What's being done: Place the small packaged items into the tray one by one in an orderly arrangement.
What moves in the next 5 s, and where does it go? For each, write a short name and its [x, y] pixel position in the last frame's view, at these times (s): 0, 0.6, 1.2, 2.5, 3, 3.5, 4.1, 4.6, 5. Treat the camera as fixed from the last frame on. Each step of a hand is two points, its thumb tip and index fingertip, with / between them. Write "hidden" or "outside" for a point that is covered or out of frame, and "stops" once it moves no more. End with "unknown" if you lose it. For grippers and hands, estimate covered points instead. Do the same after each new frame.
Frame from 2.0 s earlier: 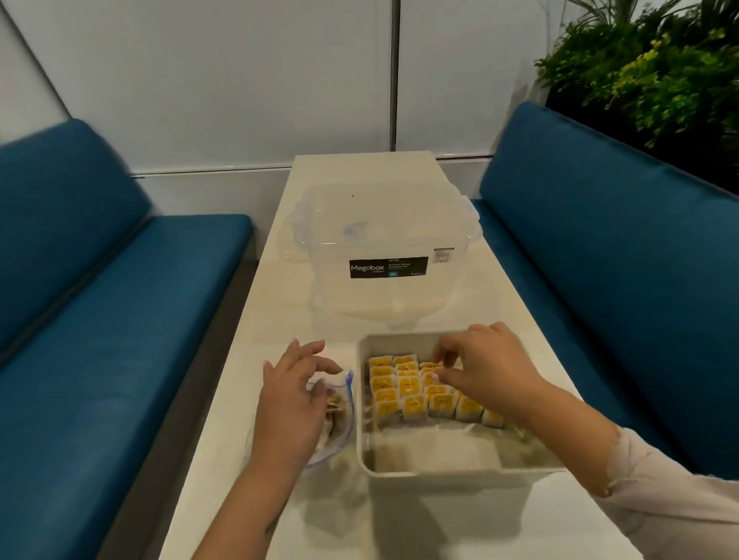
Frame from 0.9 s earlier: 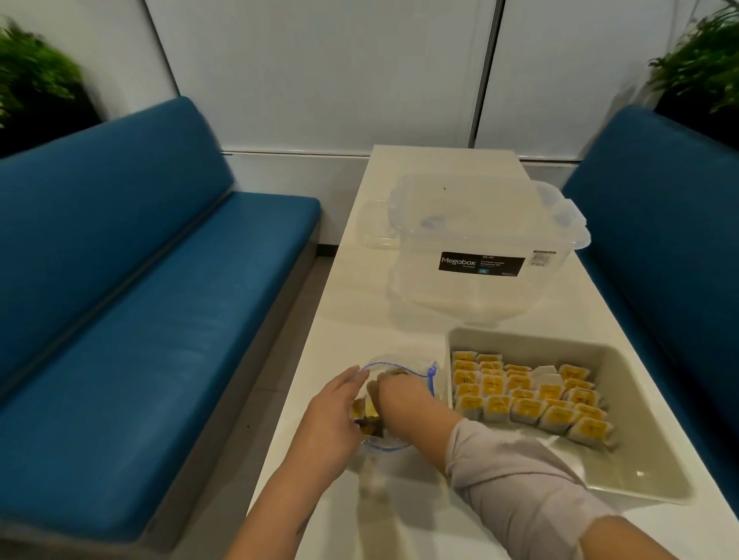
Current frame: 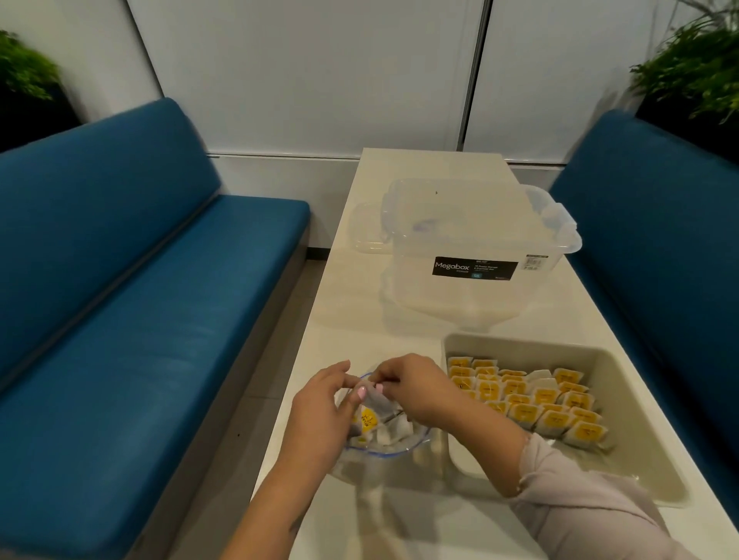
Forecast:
yellow-tagged tea bag: [376, 400] [360, 391] [360, 377] [504, 381] [476, 368] [472, 372] [489, 372] [531, 389] [530, 372]
yellow-tagged tea bag: hidden hidden [401, 381] [514, 354] [549, 419] [525, 428] stops
left hand: [365, 387]/[367, 386] [342, 374]/[349, 381] [349, 354]/[360, 352] [517, 365]/[502, 372] [477, 383]/[483, 365] [474, 388]/[480, 370] [487, 386]/[479, 353] [530, 394]/[526, 371] [528, 389]/[517, 371]
right hand: [378, 382]/[365, 384] [359, 407]/[366, 417] [409, 361]/[404, 367] [530, 354]/[529, 351] [549, 411]/[542, 408] [527, 416]/[523, 417] [550, 357]/[541, 353] [534, 374]/[533, 368] [527, 363]/[524, 357]

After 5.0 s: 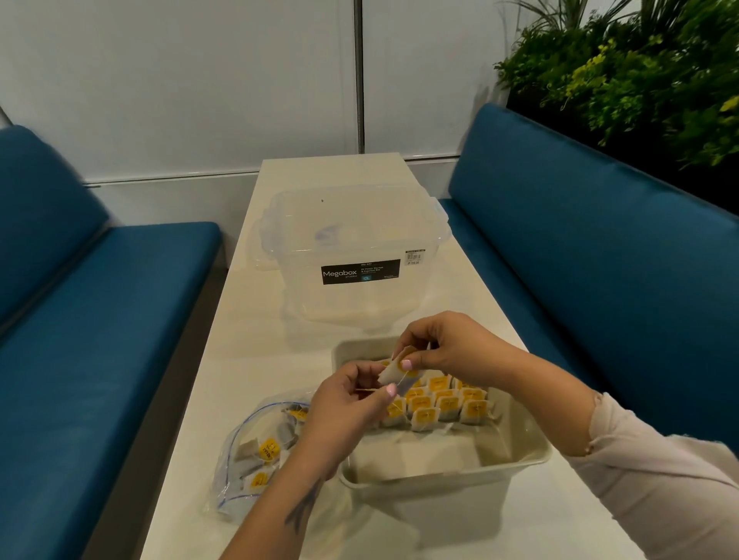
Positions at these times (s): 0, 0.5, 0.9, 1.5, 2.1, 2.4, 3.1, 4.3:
yellow-tagged tea bag: [398, 371] [439, 377] [456, 416] [447, 417] stops
clear zip bag with blue seal: [256, 455] [256, 455] [256, 455] [256, 455] [256, 455] [256, 455] [262, 453] [232, 478]
left hand: [399, 388]/[392, 370] [388, 393]/[390, 368] [386, 401]/[390, 377] [385, 401]/[389, 377] [329, 389]/[349, 371] [242, 423]/[257, 423] [237, 471]/[256, 408] [266, 398]/[279, 386]
right hand: [396, 362]/[391, 357] [442, 374]/[444, 371] [465, 402]/[455, 401] [458, 401]/[447, 403] [434, 368]/[435, 364] [348, 380]/[347, 373] [291, 429]/[284, 427] [292, 368]/[281, 374]

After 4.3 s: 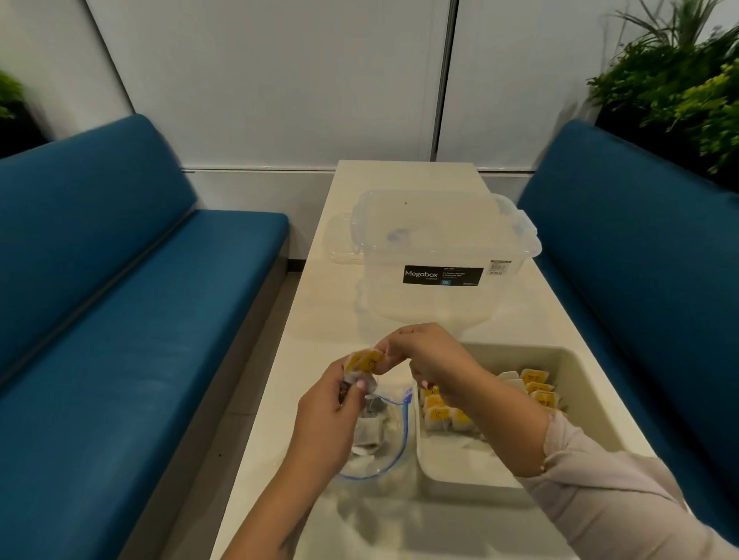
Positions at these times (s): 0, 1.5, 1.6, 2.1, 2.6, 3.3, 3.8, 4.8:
yellow-tagged tea bag: [364, 363] [472, 431] [472, 434] [483, 444] [471, 443] [469, 431] [444, 432] [440, 431]
yellow-tagged tea bag: [359, 382] [400, 378] [400, 380] [423, 384] [419, 385] [406, 383] [406, 381] [409, 376]
left hand: [361, 379]/[375, 369] [400, 375]/[409, 372] [400, 376]/[409, 374] [424, 384]/[430, 389] [419, 384]/[424, 394] [408, 382]/[411, 389] [405, 379]/[410, 385] [408, 373]/[414, 379]
right hand: [388, 354]/[376, 359] [474, 415]/[473, 412] [472, 418]/[471, 414] [457, 367]/[456, 366] [470, 441]/[464, 422] [472, 408]/[467, 411] [450, 410]/[444, 412] [460, 415]/[451, 406]

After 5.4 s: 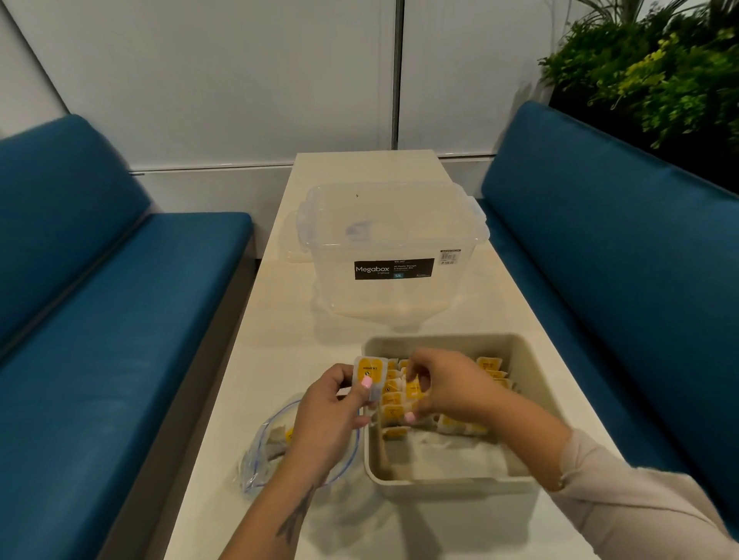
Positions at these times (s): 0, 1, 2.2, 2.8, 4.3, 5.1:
yellow-tagged tea bag: [369, 376] [424, 427] stops
yellow-tagged tea bag: hidden hidden hidden hidden [293, 393] [365, 387]
clear zip bag with blue seal: [275, 445] [275, 445] [291, 442] [282, 458] [257, 471] [257, 471]
left hand: [368, 374]/[374, 380] [368, 398]/[381, 374] [274, 463]/[279, 408] [252, 472]/[278, 413] [288, 400]/[282, 422] [364, 410]/[357, 383]
right hand: [404, 419]/[404, 379] [430, 408]/[423, 407] [310, 437]/[292, 428] [266, 462]/[275, 446] [296, 369]/[304, 385] [381, 371]/[380, 370]

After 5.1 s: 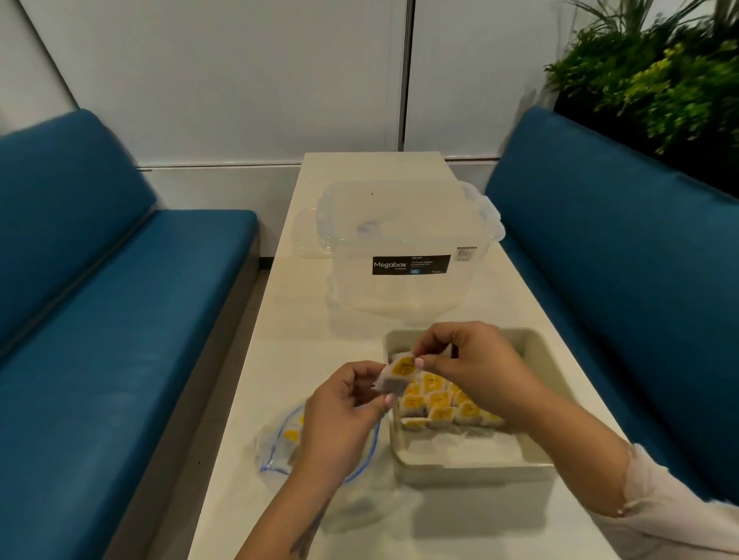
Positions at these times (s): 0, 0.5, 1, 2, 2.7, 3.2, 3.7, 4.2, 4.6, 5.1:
yellow-tagged tea bag: [396, 373] [429, 446] [414, 423] stops
yellow-tagged tea bag: hidden hidden hidden hidden hidden hidden hidden [322, 421] [314, 376] [330, 370]
clear zip bag with blue seal: [303, 446] [303, 446] [303, 446] [303, 446] [311, 442] [313, 440] [309, 439] [312, 444] [319, 442] [319, 442]
left hand: [393, 395]/[387, 370] [399, 427]/[405, 381] [400, 427]/[400, 378] [314, 387]/[319, 355] [270, 436]/[284, 399] [273, 437]/[288, 401] [269, 431]/[286, 396] [283, 423]/[293, 392] [313, 380]/[311, 371] [338, 379]/[336, 375]
right hand: [411, 358]/[410, 357] [433, 424]/[427, 424] [418, 403]/[417, 404] [384, 396]/[395, 381] [307, 436]/[306, 430] [299, 436]/[297, 442] [303, 431]/[297, 431] [329, 411]/[326, 405] [328, 371]/[323, 368] [340, 377]/[363, 378]

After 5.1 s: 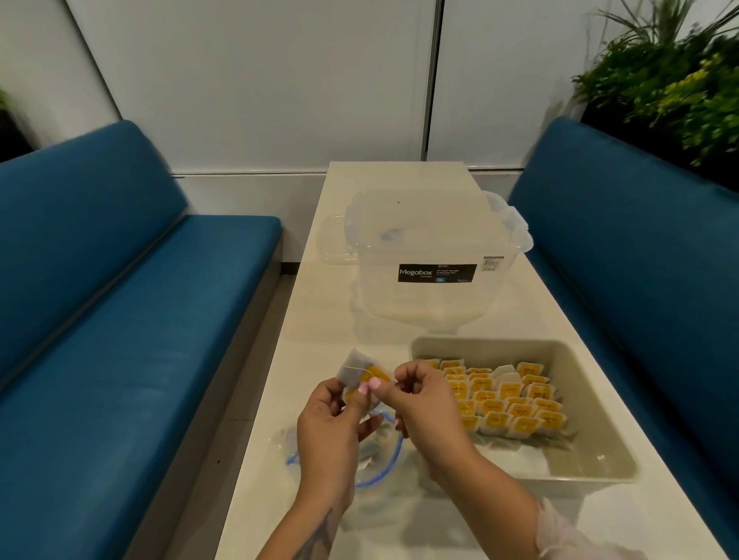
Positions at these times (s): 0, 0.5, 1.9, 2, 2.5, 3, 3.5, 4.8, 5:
yellow-tagged tea bag: [361, 372] [387, 370] [462, 385] [480, 396] [470, 433] stops
yellow-tagged tea bag: [358, 396] [384, 399] [417, 383] [414, 380] [410, 385] [414, 386] [444, 389] [505, 431] [500, 432]
left hand: [367, 382]/[365, 378] [388, 382]/[383, 379] [422, 377]/[425, 368] [417, 383]/[417, 369] [415, 390]/[413, 371] [421, 395]/[413, 372] [438, 394]/[443, 367] [444, 435]/[426, 354] [443, 440]/[422, 354]
right hand: [369, 380]/[392, 382] [399, 370]/[403, 359] [462, 371]/[465, 366] [482, 385]/[489, 384] [478, 421]/[475, 423] [469, 423]/[470, 417] [466, 369]/[463, 368] [505, 420]/[509, 418] [500, 420]/[503, 419]

